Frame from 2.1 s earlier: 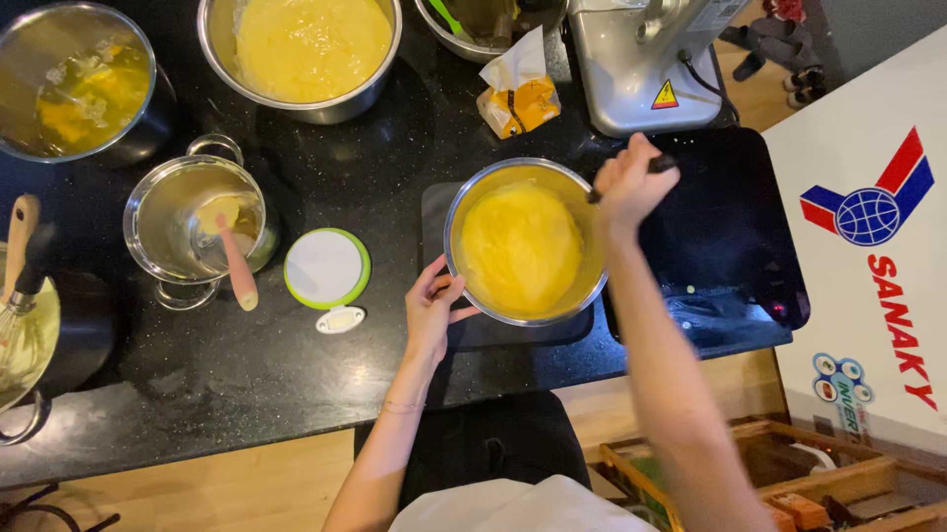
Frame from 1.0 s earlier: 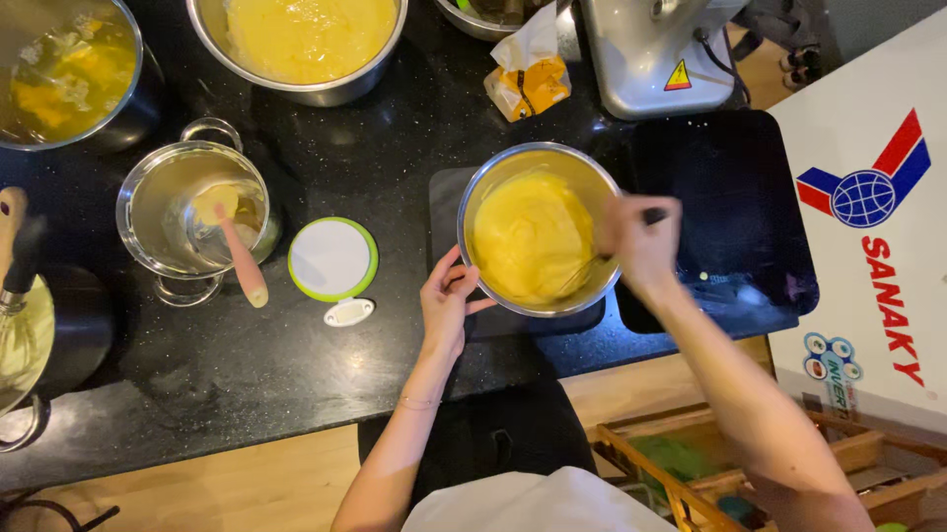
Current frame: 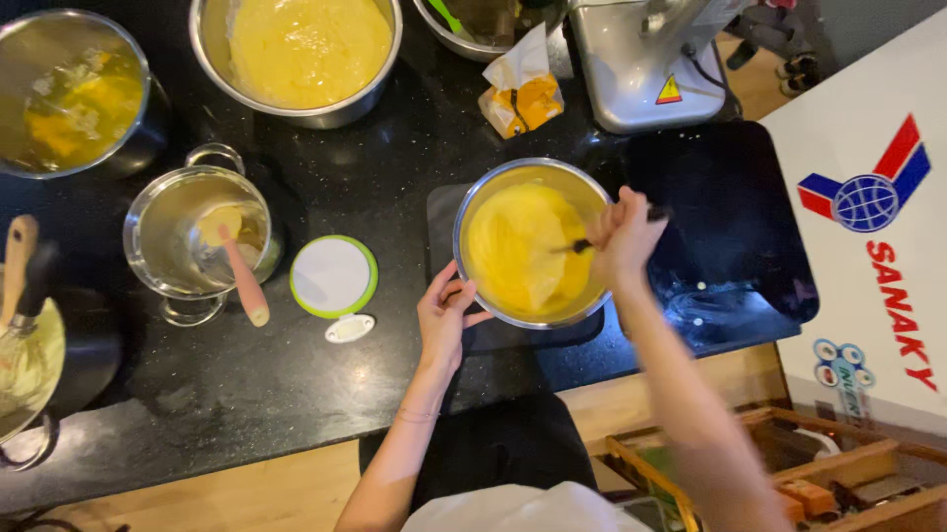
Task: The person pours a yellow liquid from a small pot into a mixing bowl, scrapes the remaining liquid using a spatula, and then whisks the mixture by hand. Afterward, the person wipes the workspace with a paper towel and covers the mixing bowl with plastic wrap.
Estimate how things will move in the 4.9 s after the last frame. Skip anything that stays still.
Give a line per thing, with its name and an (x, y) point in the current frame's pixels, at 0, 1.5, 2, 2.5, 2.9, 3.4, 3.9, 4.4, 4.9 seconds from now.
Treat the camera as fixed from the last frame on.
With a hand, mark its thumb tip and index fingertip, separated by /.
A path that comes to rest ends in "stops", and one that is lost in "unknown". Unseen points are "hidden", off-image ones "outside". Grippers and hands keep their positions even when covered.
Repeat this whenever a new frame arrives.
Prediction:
steel mixing bowl of yellow batter: (536, 242) (537, 234) (521, 239) (517, 243) (515, 237) (566, 220) stops
black-handled wire whisk: (574, 247) (599, 199) (566, 201) (561, 253) (573, 219) (602, 315) (638, 296) (624, 275) (593, 275)
left hand: (469, 283)/(457, 258) (468, 276)/(458, 250) (459, 284)/(447, 258) (451, 284)/(439, 261) (452, 283)/(440, 260) (612, 333)/(639, 345) (567, 376)/(574, 361) (459, 442)/(471, 433) (410, 409)/(395, 392)
right hand: (638, 167)/(643, 202) (647, 149)/(640, 192) (637, 155)/(630, 191) (597, 174)/(597, 194) (607, 149)/(615, 187) (653, 388)/(645, 360) (648, 344)/(656, 329) (643, 302)/(648, 290) (615, 311)/(628, 302)

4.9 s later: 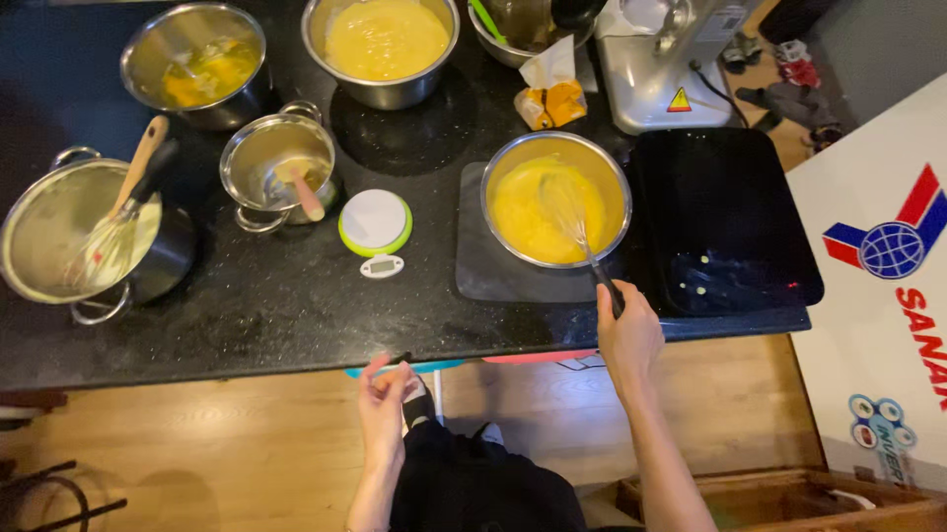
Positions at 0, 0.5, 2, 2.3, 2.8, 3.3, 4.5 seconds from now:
black-handled wire whisk: (587, 251) (588, 271) (325, 183) stops
pink silicone spatula: (302, 189) (302, 189) (302, 189) (302, 189) (302, 189) (302, 189) (421, 126)
orange tissue pack: (550, 103) (550, 103) (550, 103) (549, 100) (593, 29) (595, 113) (532, 87)
white paper towel: (549, 65) (549, 65) (549, 65) (547, 58) (609, 3) (558, 4) (422, 373)
left hand: (405, 369)/(392, 354) (363, 314)/(359, 303) (523, 157)/(527, 161) (522, 81)/(506, 73) (565, 25)/(567, 33) outside/(501, 5) (457, 339)/(439, 341)
right hand: (604, 289)/(615, 285) (595, 316)/(603, 317) (660, 196)/(647, 194) (705, 232)/(687, 228) (573, 100)/(596, 61) (590, 120)/(591, 120) (480, 183)/(474, 166)

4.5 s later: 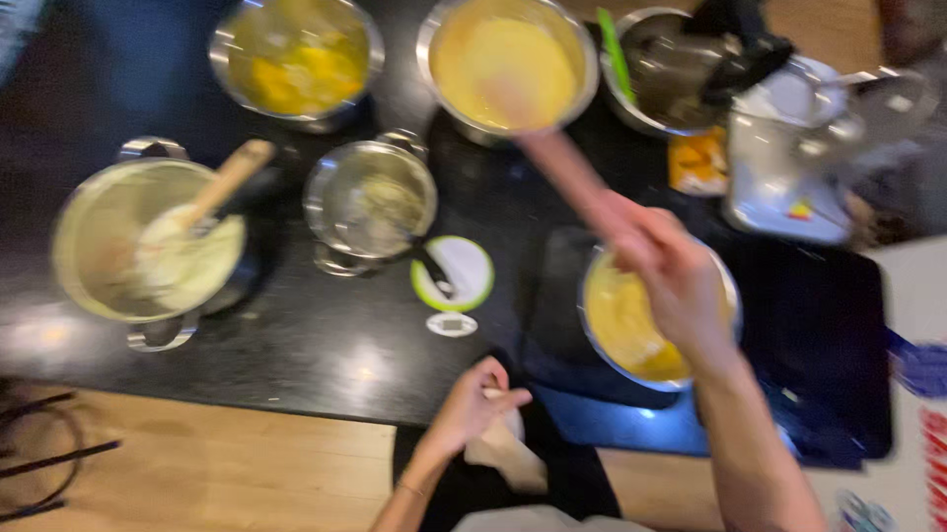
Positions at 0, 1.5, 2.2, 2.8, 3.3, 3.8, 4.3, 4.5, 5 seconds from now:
steel mixing bowl of yellow batter: (648, 313) (614, 272) (635, 268) (665, 258) (662, 256) (714, 253) stops
black-handled wire whisk: (410, 236) (410, 236) (410, 236) (410, 236) (410, 236) (381, 186) (564, 293) (612, 323) (581, 298)
pink silicone spatula: (570, 170) (595, 315) (648, 281) (646, 313) (632, 312) (656, 318) (666, 306) (665, 297) (662, 324)
white paper towel: (506, 448) (549, 407) (541, 408) (545, 398) (543, 398) (397, 269) (480, 494) (511, 475) (503, 463)
left hand: (528, 394)/(504, 389) (547, 329)/(537, 318) (542, 328)/(533, 327) (545, 322)/(537, 321) (538, 322)/(530, 322) (362, 200)/(404, 209) (522, 382)/(519, 408) (571, 371)/(559, 405) (547, 345)/(537, 378)
right hand: (621, 246)/(610, 221) (603, 325)/(637, 336) (694, 310)/(668, 339) (664, 378)/(671, 370) (658, 377)/(662, 368) (673, 385)/(673, 380) (681, 374)/(677, 362) (683, 367)/(690, 354) (689, 386)/(697, 371)

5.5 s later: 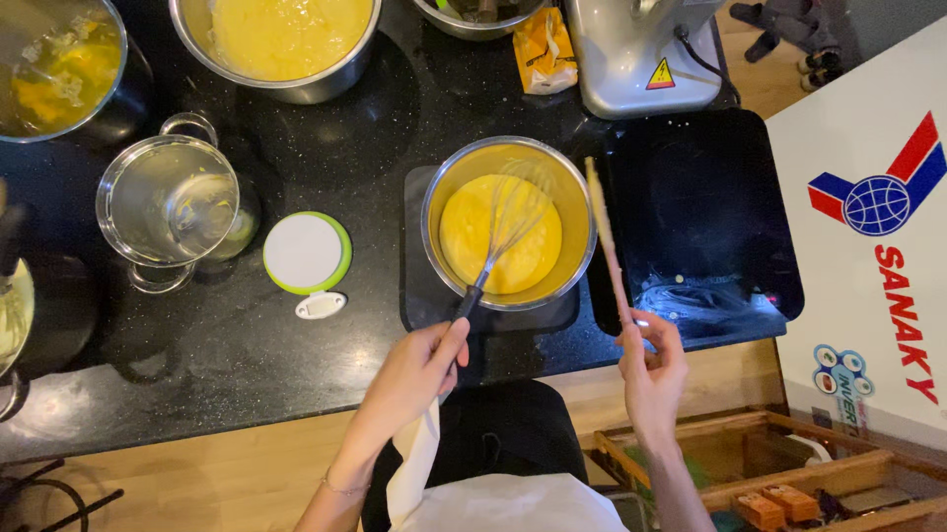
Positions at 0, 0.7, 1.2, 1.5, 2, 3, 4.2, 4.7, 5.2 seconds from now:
black-handled wire whisk: (485, 270) (493, 278) (513, 280) (498, 275) (497, 270) (319, 232) hidden hidden (316, 106)
pink silicone spatula: (611, 259) (601, 259) (562, 248) (569, 283) (625, 270) (529, 238) (411, 74) stops
white paper towel: (414, 455) (459, 436) (452, 443) (448, 437) (443, 422) (388, 401) (649, 311) (681, 66) (651, 70)
left hand: (463, 329)/(455, 367) (480, 332)/(475, 364) (488, 327)/(481, 372) (476, 321)/(472, 366) (474, 312)/(467, 354) (336, 300)/(362, 325) (635, 314)/(626, 310) (565, 319)/(567, 312) (546, 329)/(550, 324)
right hand: (627, 331)/(632, 315) (620, 318)/(605, 316) (597, 305)/(605, 290) (609, 326)/(614, 307) (641, 337)/(643, 322) (568, 309)/(554, 304) (664, 284)/(642, 283) (695, 66)/(695, 49) (664, 84)/(655, 80)

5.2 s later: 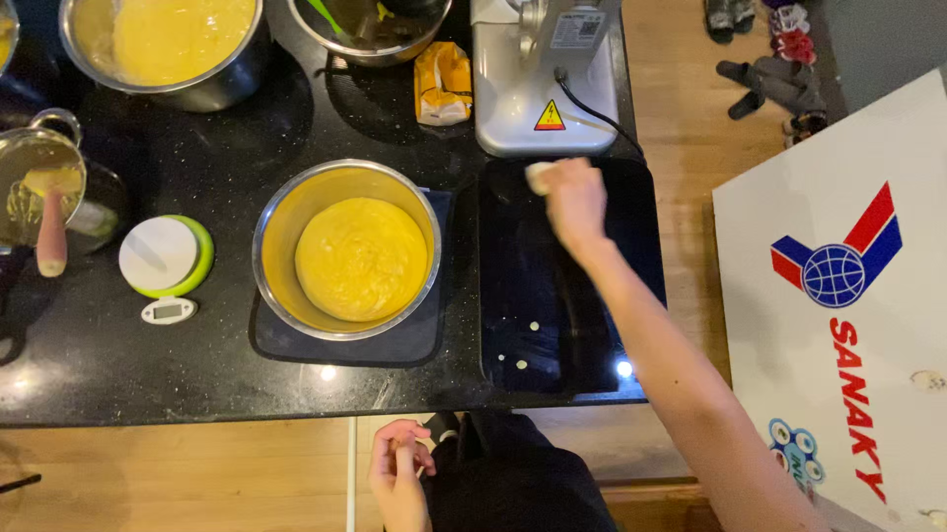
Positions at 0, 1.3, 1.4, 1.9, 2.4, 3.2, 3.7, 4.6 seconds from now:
white paper towel: (539, 177) (532, 366) (566, 331) (564, 353) (574, 335) (572, 355) (563, 252) (531, 257)
left hand: (407, 439)/(412, 432) (434, 419)/(442, 414) (449, 415)/(456, 407) (543, 362)/(541, 352) (577, 396)/(564, 348) (562, 361)/(562, 353) (479, 379)/(479, 369) (446, 394)/(450, 383)
right hand: (550, 192)/(542, 187) (539, 366)/(531, 355) (567, 335)/(560, 313) (574, 349)/(579, 328) (581, 351)/(587, 338) (585, 362)/(583, 340) (574, 257)/(577, 248) (542, 271)/(548, 271)

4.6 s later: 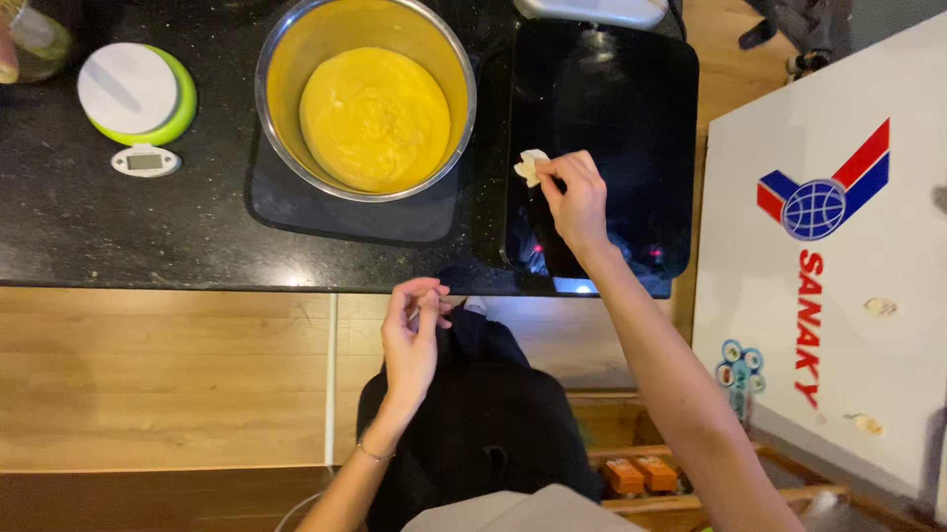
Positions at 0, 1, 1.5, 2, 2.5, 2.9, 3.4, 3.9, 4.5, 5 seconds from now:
steel mixing bowl of yellow batter: (365, 96) (365, 96) (365, 96) (365, 96) (365, 96) (365, 96) (505, 245) outside outside outside
white paper towel: (531, 166) (524, 244) (590, 223) (318, 419) hidden hidden hidden hidden hidden hidden
left hand: (433, 296)/(437, 287) (421, 328)/(432, 319) (500, 277)/(462, 285) outside (131, 478)/(126, 468) (283, 218)/(278, 211) (447, 160)/(444, 159) (726, 159)/(713, 153) outside outside
right hand: (541, 181)/(548, 181) (538, 250)/(541, 246) (600, 235)/(605, 227) (331, 420)/(324, 412) (332, 401)/(318, 397) (468, 211)/(469, 196) (576, 297)/(585, 281) outside outside outside

